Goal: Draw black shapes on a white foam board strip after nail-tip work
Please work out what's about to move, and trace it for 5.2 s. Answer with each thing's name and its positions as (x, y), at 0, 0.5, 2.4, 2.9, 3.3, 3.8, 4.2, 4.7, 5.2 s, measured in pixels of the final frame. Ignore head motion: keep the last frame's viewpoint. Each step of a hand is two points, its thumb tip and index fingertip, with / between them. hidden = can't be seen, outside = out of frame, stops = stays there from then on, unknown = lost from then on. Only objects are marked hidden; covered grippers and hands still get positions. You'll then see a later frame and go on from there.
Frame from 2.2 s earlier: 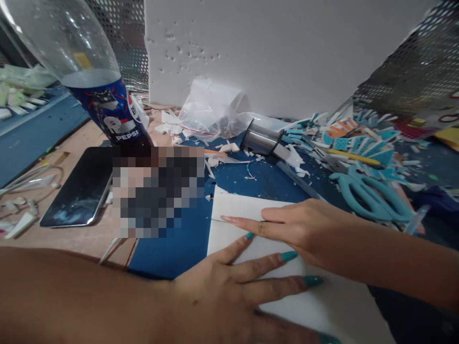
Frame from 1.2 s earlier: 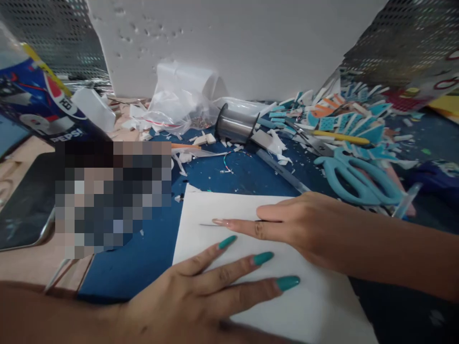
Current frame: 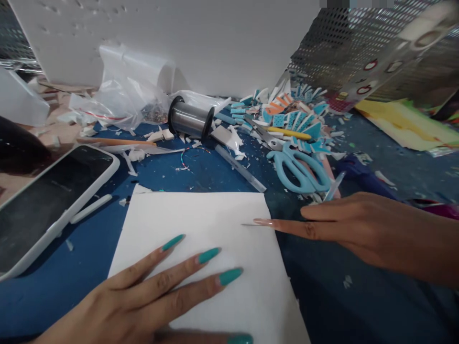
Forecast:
white foam board sheet: (204, 272) (204, 272) (262, 303) (248, 314) (233, 291) (206, 39) (246, 92) (245, 98) (245, 98)
white foam board strip: hidden hidden hidden (286, 184) (339, 166) (373, 181) (339, 193) (266, 250) (250, 242)
green craft knife: (262, 225) (333, 226) (229, 182) hidden hidden hidden hidden hidden hidden
left hand: (188, 338)/(230, 336) (188, 326)/(229, 341) outside/(154, 242) outside/(177, 216) (147, 320)/(149, 197) (154, 16)/(166, 21) (208, 73)/(198, 47) (173, 215)/(150, 198) (164, 231)/(156, 201)
right hand: (333, 219)/(261, 218) (413, 237)/(332, 221) (226, 201)/(213, 195) (245, 192)/(222, 189) (293, 142)/(290, 189) (372, 118)/(316, 179) (329, 126)/(297, 202) (246, 196)/(233, 322) (234, 195)/(224, 309)

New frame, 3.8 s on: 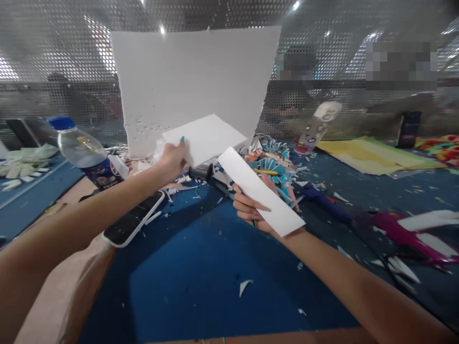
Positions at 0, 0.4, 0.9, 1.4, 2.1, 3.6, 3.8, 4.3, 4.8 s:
white foam board sheet: (206, 139) (227, 157) stops
white foam board strip: (260, 191) (254, 197) (231, 223) (227, 223) (232, 224) (230, 219) (232, 220) (230, 223) (230, 219)
left hand: (187, 141)/(190, 138) (206, 156)/(202, 147) (194, 210)/(185, 205) (190, 219)/(185, 211) (187, 218)/(184, 219) (179, 205)/(173, 204) (179, 203)/(180, 208) (182, 215)/(176, 221) (185, 263)/(177, 264)
right hand: (257, 171)/(241, 192) (250, 173)/(234, 199) (221, 201)/(217, 247) (219, 203)/(214, 244) (222, 211)/(222, 242) (223, 206)/(220, 235) (220, 208)/(221, 239) (221, 213)/(222, 243) (223, 207)/(218, 235)

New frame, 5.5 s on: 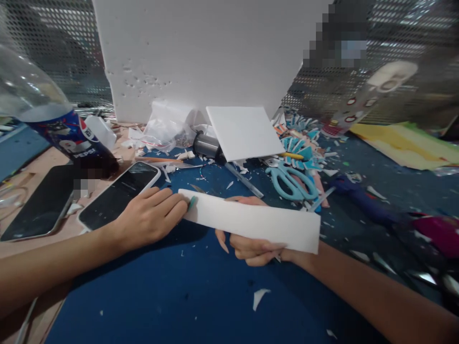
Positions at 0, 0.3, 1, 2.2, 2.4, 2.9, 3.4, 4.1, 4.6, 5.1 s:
white foam board strip: (249, 221) (250, 213) (257, 212) (220, 212) (217, 203) (209, 181) stops
green craft knife: hidden hidden hidden (231, 184) (228, 177) (221, 158) stops
left hand: (184, 206)/(177, 213) (190, 238)/(178, 248) (181, 207)/(178, 214) (201, 301)/(199, 302) (194, 283)/(200, 286) (188, 232)/(200, 232) (191, 233)/(200, 233) (191, 234)/(200, 232) (192, 235)/(201, 232) (195, 230)/(196, 229)
right hand: (231, 196)/(231, 241) (233, 189)/(225, 224) (236, 179)/(226, 211) (215, 190)/(223, 204) (210, 183)/(222, 198) (205, 160)/(212, 171) (206, 161)/(212, 171) (206, 160)/(212, 171) (206, 161)/(214, 174) (206, 160)/(215, 177)

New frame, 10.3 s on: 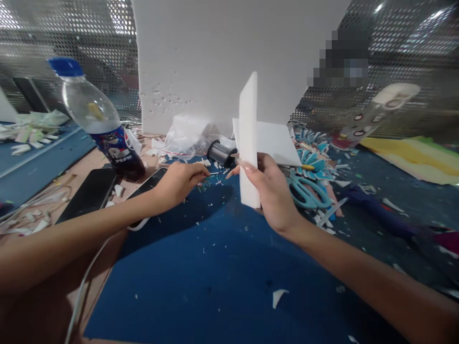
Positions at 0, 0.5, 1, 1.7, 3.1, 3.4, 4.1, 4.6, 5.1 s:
white foam board strip: (249, 140) (270, 167) (272, 263) (236, 257) stops
green craft knife: hidden (285, 177) (281, 247) (281, 202) (265, 190) stops
grey marker pen: (256, 188) (256, 188) (256, 188) (256, 188) (259, 250) (294, 187) (267, 186) (271, 187) (267, 190)
translucent pen cap: (270, 200) (270, 200) (270, 200) hidden (208, 239) (203, 220) (217, 255) (213, 273) (213, 267)
left hand: (202, 174)/(209, 177) (231, 265)/(251, 231) (213, 197)/(219, 172) (224, 303)/(259, 265) (206, 243)/(199, 256) (201, 239)/(198, 238) (210, 266)/(215, 260) (214, 279)/(210, 271) (214, 274)/(216, 270)
right hand: (242, 161)/(238, 162) (263, 182)/(265, 175) (263, 278)/(281, 271) (281, 200)/(287, 194) (233, 248)/(237, 242) (273, 167)/(269, 174) (250, 179)/(248, 185) (254, 179)/(252, 185) (251, 182)/(248, 189)

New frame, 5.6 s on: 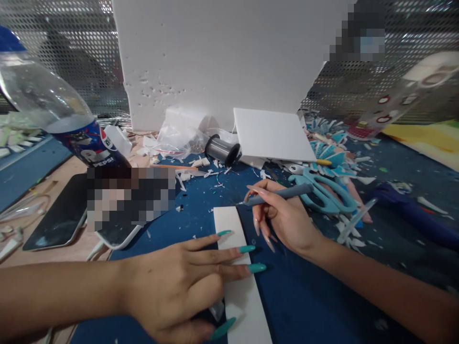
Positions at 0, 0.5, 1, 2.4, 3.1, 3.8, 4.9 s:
grey marker pen: (276, 195) (275, 195) (265, 200) (265, 205) (265, 210) (265, 206) (263, 214)
left hand: (218, 333)/(216, 310) (216, 336)/(216, 301) (217, 321)/(213, 304) (209, 338)/(217, 312) (210, 342)/(211, 315) outside/(212, 316) outside/(211, 317)
right hand: (256, 189)/(253, 196) (254, 189)/(252, 198) (227, 192)/(249, 207) (228, 197)/(253, 217) (225, 205)/(254, 219) (227, 197)/(254, 217) (221, 220)/(251, 227)

